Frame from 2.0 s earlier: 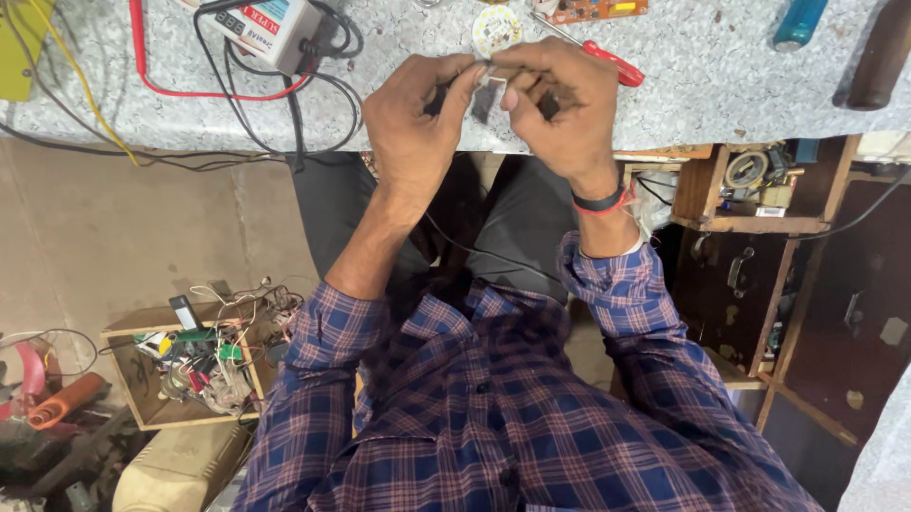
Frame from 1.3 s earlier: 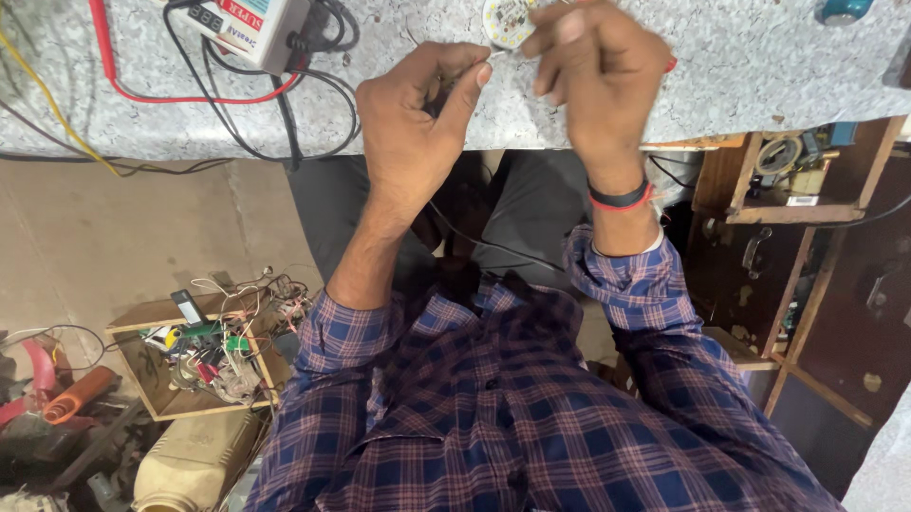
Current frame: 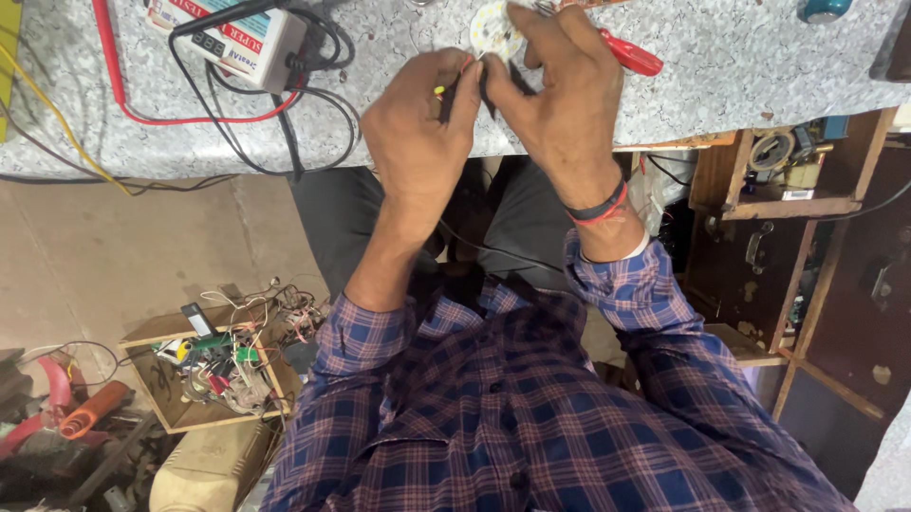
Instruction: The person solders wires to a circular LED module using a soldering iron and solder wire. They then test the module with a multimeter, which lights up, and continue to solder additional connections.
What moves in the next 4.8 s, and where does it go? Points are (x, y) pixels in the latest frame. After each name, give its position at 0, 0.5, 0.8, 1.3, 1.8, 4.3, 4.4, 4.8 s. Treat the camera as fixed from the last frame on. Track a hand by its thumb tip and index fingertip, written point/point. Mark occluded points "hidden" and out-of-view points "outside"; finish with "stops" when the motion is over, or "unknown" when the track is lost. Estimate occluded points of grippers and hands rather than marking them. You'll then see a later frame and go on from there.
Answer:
round white LED module: (497, 31) (504, 60) (509, 56) (517, 50) (516, 50) (528, 86) (525, 85) (535, 65)
red and black soldering iron: hidden hidden hidden hidden hidden hidden (765, 13) (731, 78)
left hand: (476, 67)/(462, 61) (485, 89)/(477, 79) (492, 78)/(484, 71) (503, 70)/(491, 53) (499, 71)/(486, 61) (513, 112)/(498, 106) (514, 110)/(497, 106) (522, 91)/(505, 93)
right hand: (495, 60)/(515, 9) (512, 99)/(527, 28) (517, 91)/(527, 27) (516, 82)/(531, 15) (515, 79)/(530, 15) unknown

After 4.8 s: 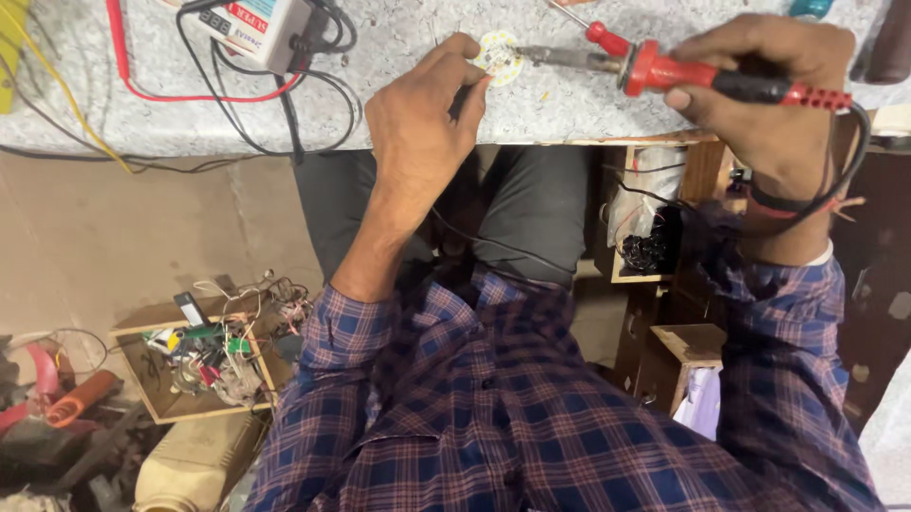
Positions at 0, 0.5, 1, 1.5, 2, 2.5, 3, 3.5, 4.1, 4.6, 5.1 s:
round white LED module: (498, 57) (508, 43) (504, 44) (503, 47) (503, 52) (505, 47) (511, 43) (520, 36) (531, 40) (525, 54) (525, 57)
red and black soldering iron: (676, 73) (665, 66) (659, 67) (614, 135) (723, 67) (702, 68) (703, 77) (705, 82) (718, 82) (710, 89) (678, 112)
left hand: (486, 81)/(470, 82) (494, 67)/(477, 64) (493, 65)/(481, 46) (489, 70)/(473, 61) (490, 70)/(474, 64) (491, 70)/(476, 54) (497, 77)/(486, 69) (506, 65)/(497, 64) (520, 61)/(516, 47) (514, 70)/(496, 74) (503, 72)/(500, 82)
right hand: (671, 88)/(684, 57) (665, 91)/(674, 54) (653, 96)/(663, 63) (624, 163)/(611, 134) (711, 97)/(746, 62) (693, 101)/(721, 68) (697, 107)/(719, 79) (701, 108)/(716, 78) (713, 110)/(730, 79) (705, 118)/(719, 87) (674, 131)/(689, 105)

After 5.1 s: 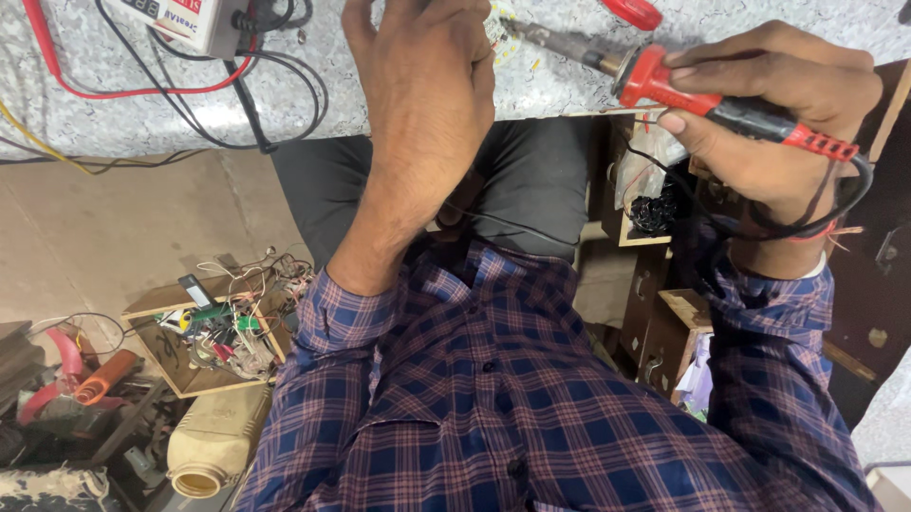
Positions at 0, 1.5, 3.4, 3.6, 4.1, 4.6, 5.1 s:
round white LED module: (504, 34) (507, 21) (484, 26) stops
small green driver board with wires: hidden hidden hidden (442, 94) (442, 94) (442, 94) (430, 73)
red and black soldering iron: (676, 91) (645, 114) hidden hidden hidden hidden hidden
left hand: (481, 52)/(478, 63) (485, 44)/(477, 39) (490, 65)/(482, 42) (551, 206)/(571, 176) outside (500, 221)/(513, 181) (446, 90)/(421, 55)
right hand: (672, 112)/(688, 83) (633, 136)/(642, 103) unknown

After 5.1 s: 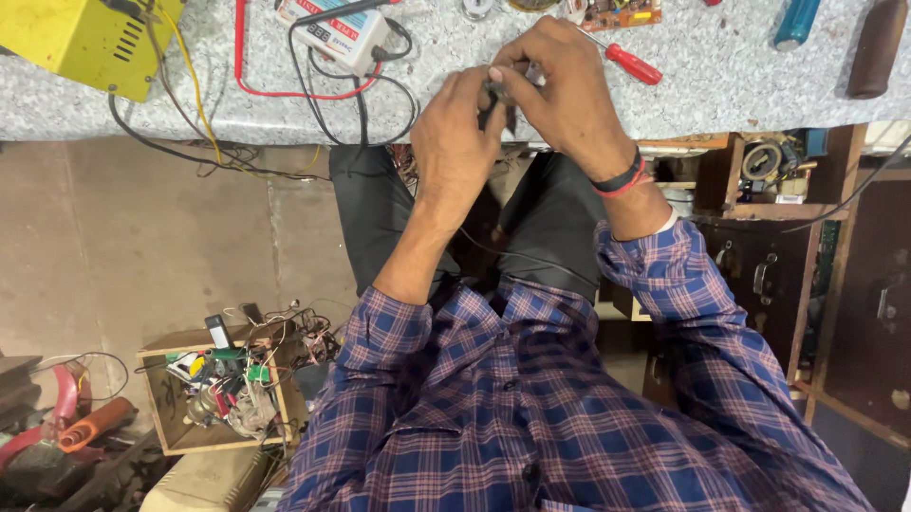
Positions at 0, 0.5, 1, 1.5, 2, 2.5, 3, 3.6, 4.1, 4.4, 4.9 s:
black cable with red and black leads: (524, 260) (524, 260) (524, 260) (524, 260) (546, 293) (532, 250) (601, 332) (548, 345) (505, 325) (599, 289) (517, 371)
left hand: (502, 105)/(488, 76) (490, 87)/(482, 81) (453, 191)/(444, 172) (495, 269)/(492, 227) (500, 293)/(500, 271) (479, 225)/(465, 226) (514, 286)/(530, 306) (340, 291)/(357, 315) (253, 267)/(225, 247) (548, 356)/(546, 299) (484, 246)/(471, 212)
right hand: (495, 76)/(504, 64) (519, 119)/(527, 111) (524, 195)/(525, 187) (520, 276)/(523, 264) (580, 298)/(597, 265) (659, 312)/(653, 303) (650, 337)/(643, 341) (697, 335)/(702, 324) (626, 311)/(624, 296) (488, 299)/(487, 289) (586, 254)/(576, 279)

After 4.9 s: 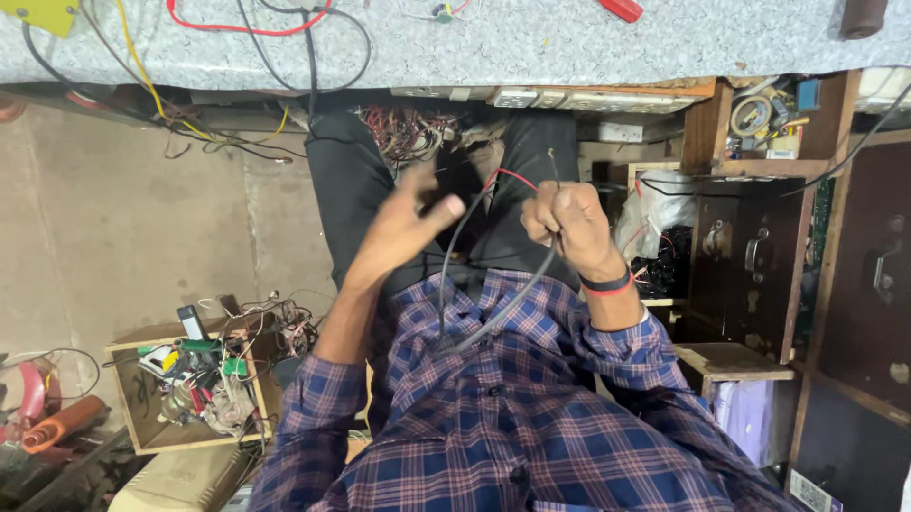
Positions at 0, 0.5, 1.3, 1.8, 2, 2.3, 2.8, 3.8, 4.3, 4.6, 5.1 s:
black cable with red and black leads: (491, 327) (510, 320) (433, 208) (282, 250) (394, 288) (609, 248) (478, 184) (538, 244) (536, 231) (534, 226) (544, 221)
left hand: (455, 197)/(443, 164) (483, 187)/(492, 196) (243, 145)/(285, 194) (158, 126)/(204, 157) (318, 151)/(330, 162) (520, 203)/(503, 203) (368, 177)/(357, 194) (372, 136)/(405, 135) (383, 116)/(405, 126) (381, 123)/(403, 131) (419, 112)/(444, 120)
right hand: (563, 193)/(555, 228) (583, 169)/(546, 166) (590, 249)/(592, 231) (526, 256)/(510, 238) (525, 268)/(522, 272) (509, 191)/(516, 186) (602, 223)/(600, 207) (857, 210)/(856, 196) unknown

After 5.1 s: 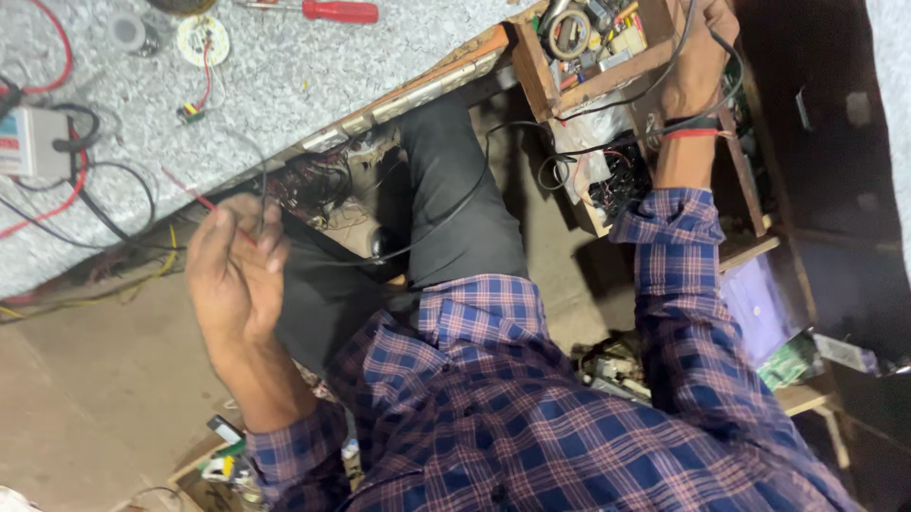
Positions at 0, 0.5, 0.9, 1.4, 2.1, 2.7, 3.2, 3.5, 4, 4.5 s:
black cable with red and black leads: (434, 228) (398, 241) (328, 275) (283, 241) (291, 223) (285, 213) stops
left hand: (219, 212)/(251, 204) (248, 224)/(285, 213) (237, 227)/(281, 213) (93, 214)/(140, 204) (152, 183)/(143, 175) (127, 181)/(134, 177) (118, 171)/(134, 180) (113, 164)/(129, 176) stops

